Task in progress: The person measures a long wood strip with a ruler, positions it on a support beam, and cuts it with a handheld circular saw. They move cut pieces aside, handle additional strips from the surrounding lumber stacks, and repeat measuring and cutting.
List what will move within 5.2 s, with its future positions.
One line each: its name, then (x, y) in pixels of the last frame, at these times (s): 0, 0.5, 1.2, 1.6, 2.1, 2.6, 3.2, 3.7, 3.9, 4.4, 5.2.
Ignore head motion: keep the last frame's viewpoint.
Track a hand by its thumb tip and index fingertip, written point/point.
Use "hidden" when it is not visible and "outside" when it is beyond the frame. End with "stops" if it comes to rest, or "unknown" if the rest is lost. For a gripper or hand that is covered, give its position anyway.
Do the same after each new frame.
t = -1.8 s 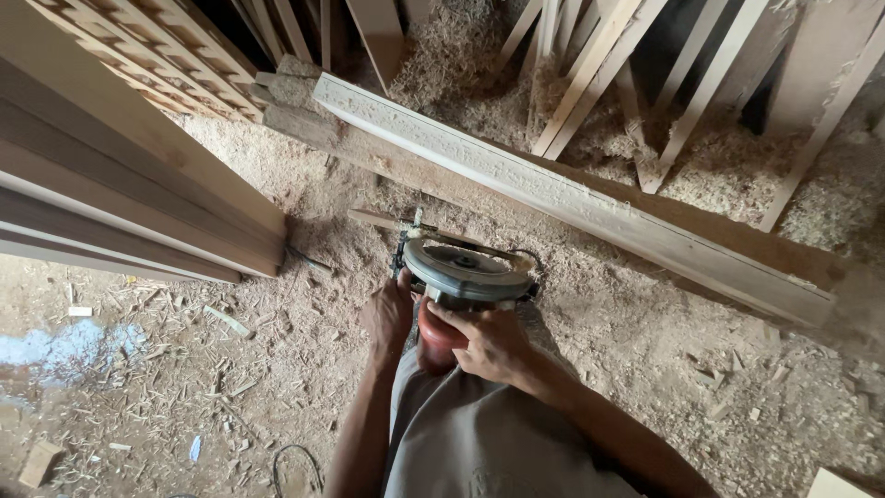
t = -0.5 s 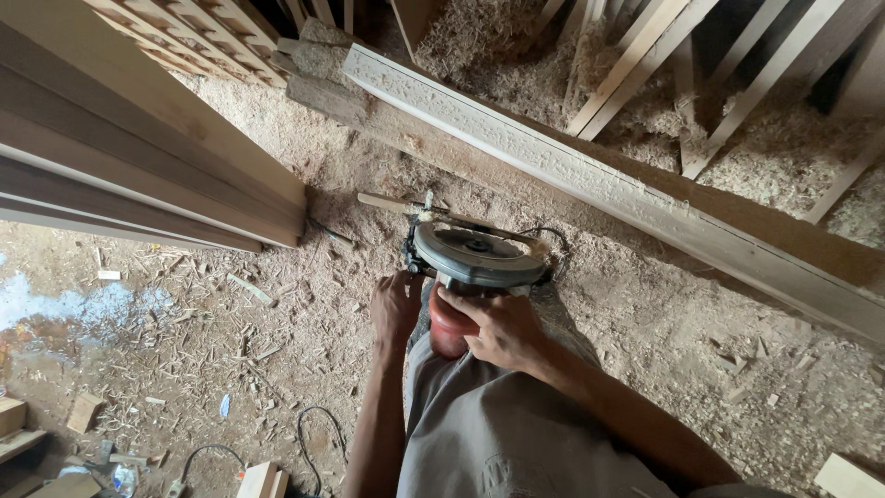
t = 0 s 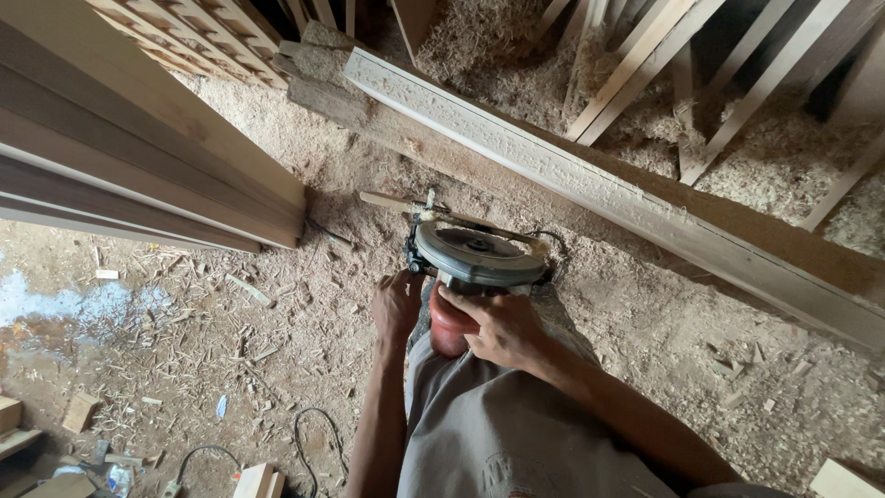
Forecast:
circular saw with red handle: (470, 273) (476, 266) (468, 279) (498, 307) (621, 395) outside outside outside outside outside (786, 287)
left hand: (420, 272)/(416, 277) (424, 268)/(419, 271) (423, 262)/(413, 278) (461, 285)/(452, 281) (576, 346)/(555, 349) (739, 449)/(709, 435) (853, 452)/(813, 426) (877, 356)/(799, 304) (849, 338)/(796, 306) (829, 330)/(800, 307) (689, 260)/(667, 243)
right hand: (469, 333)/(443, 290) (475, 325)/(449, 280) (458, 335)/(440, 292) (472, 362)/(468, 314) (600, 449)/(611, 407) outside outside outside outside outside (818, 343)/(814, 317)

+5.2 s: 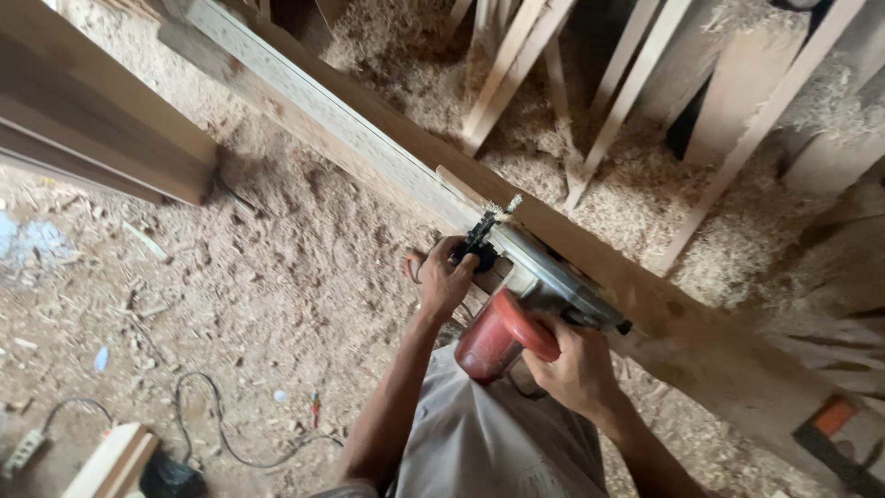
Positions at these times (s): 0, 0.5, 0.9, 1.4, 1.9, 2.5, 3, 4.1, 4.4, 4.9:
circular saw with red handle: (532, 290) (450, 235) (377, 200) (308, 160) (266, 132) (227, 105) (196, 78) (411, 310) (457, 477) outside
left hand: (472, 257)/(464, 240) (386, 196)/(384, 181) (322, 154)/(327, 142) (247, 106)/(255, 97) (205, 69)/(214, 64) (169, 47)/(179, 41) (141, 8)/(148, 4) (354, 335)/(413, 323) outside (533, 492)/(535, 482)
right hand: (526, 342)/(530, 317) (413, 257)/(417, 240) (326, 202)/(326, 178) (240, 150)/(239, 120) (189, 113)/(189, 93) (138, 68)/(131, 35) (93, 45)/(110, 13) (321, 346)/(325, 328) (381, 494)/(410, 480) outside

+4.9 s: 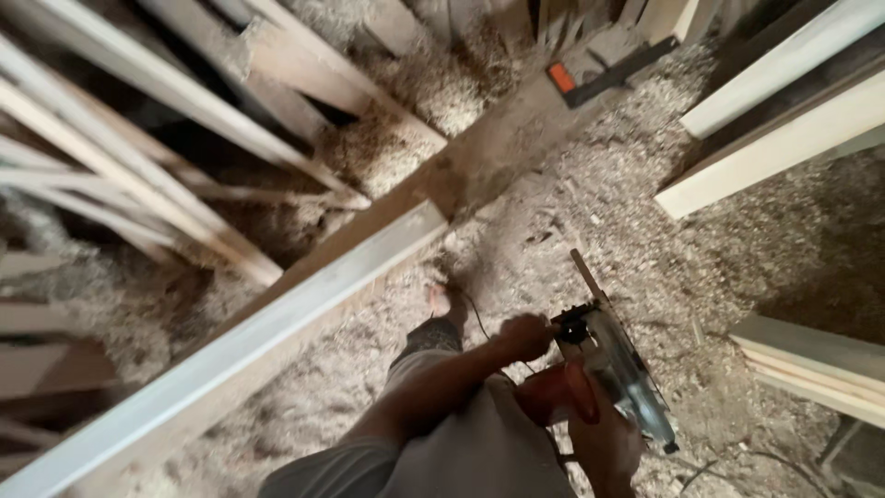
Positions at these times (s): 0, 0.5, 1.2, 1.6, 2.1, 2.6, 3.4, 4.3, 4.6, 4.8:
circular saw with red handle: (597, 376) (606, 264) (560, 132) (492, 123) (491, 144) (505, 117) (478, 113) stops
metal try square with orange handle: (602, 83) (602, 83) (602, 83) (602, 83) (602, 83) (602, 83) (579, 113) (454, 181) (358, 254) (281, 346)
left hand: (556, 333)/(553, 328) (578, 214)/(562, 233) (503, 123)/(494, 138) (481, 188)/(478, 198) (492, 263)/(490, 265) (493, 247)/(488, 252) (498, 206)/(492, 207) (495, 120)/(458, 113) (369, 255)/(371, 267) (276, 358)/(298, 364)
right hand: (570, 404)/(585, 369) (576, 300)/(583, 256) (570, 166)/(548, 134) (525, 124)/(493, 115) (522, 146)/(492, 137) (540, 106)/(513, 94) (603, 85)/(591, 62) (494, 135)/(470, 119) (356, 244)/(333, 244) (226, 293)/(217, 275)

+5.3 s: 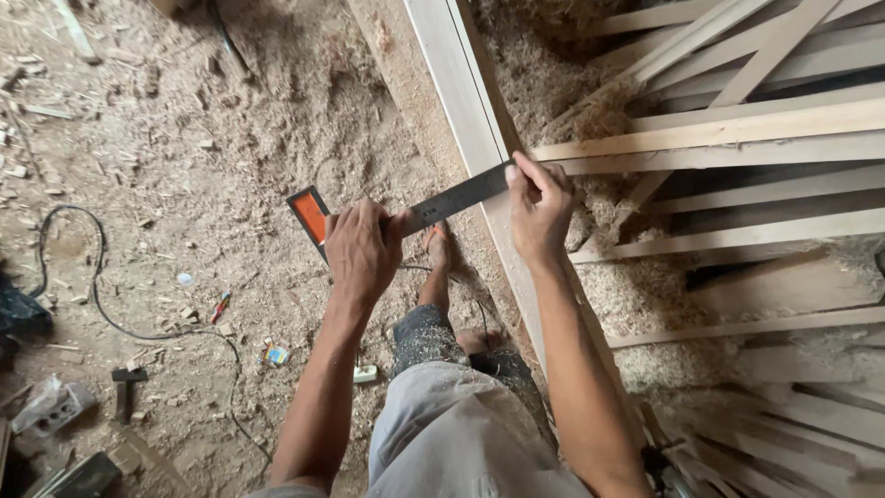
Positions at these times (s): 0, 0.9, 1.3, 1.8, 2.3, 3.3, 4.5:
metal try square with orange handle: (412, 219) (422, 205) (424, 201) (424, 201) (428, 201) (429, 198) (463, 285)
left hand: (407, 213)/(384, 224) (415, 205)/(397, 221) (414, 202)/(392, 222) (413, 204)/(394, 231) (414, 202)/(397, 230) (416, 197)/(394, 233) (453, 291)/(431, 304)
right hand: (512, 170)/(515, 157) (507, 176)/(511, 168) (506, 178)/(511, 166) (506, 179)/(512, 167) (506, 178)/(512, 167) (508, 172)/(511, 162) (535, 264)/(540, 252)

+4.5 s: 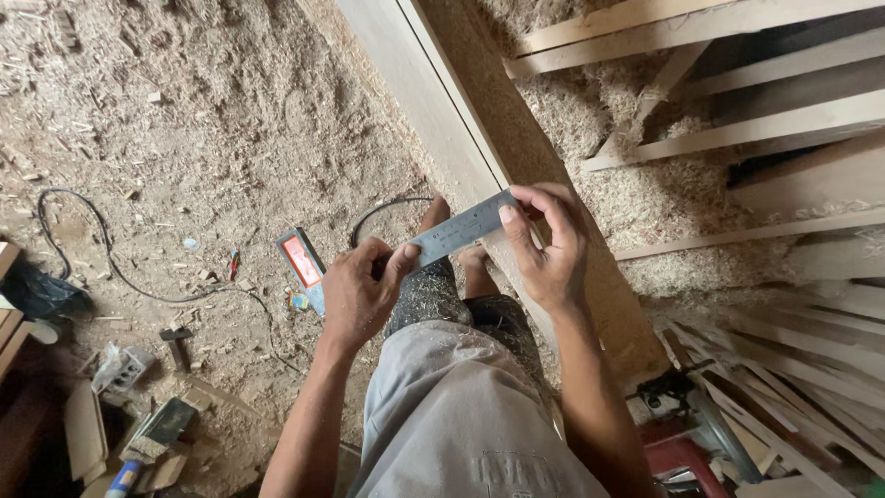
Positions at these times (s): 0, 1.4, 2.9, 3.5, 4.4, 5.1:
metal try square with orange handle: (419, 250) (420, 255) (418, 243) (368, 184) outside outside
left hand: (414, 252)/(395, 268) (413, 249)/(396, 271) (413, 244)/(393, 256) (378, 184)/(357, 195) outside outside
right hand: (507, 211)/(514, 191) (507, 217)/(514, 194) (504, 202)/(510, 182) (471, 114)/(478, 97) outside outside

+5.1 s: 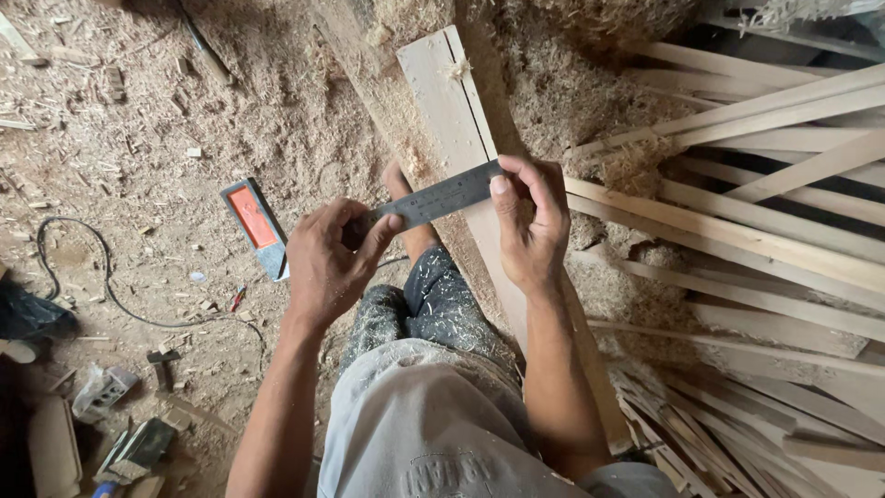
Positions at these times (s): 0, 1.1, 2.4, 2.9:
metal try square with orange handle: (387, 219) (385, 220) (418, 440) outside
left hand: (399, 223)/(370, 226) (396, 222)/(373, 232) (446, 433)/(435, 426) (494, 489)/(496, 490)
right hand: (498, 183)/(500, 164) (497, 186)/(499, 164) (456, 445)/(459, 435) outside

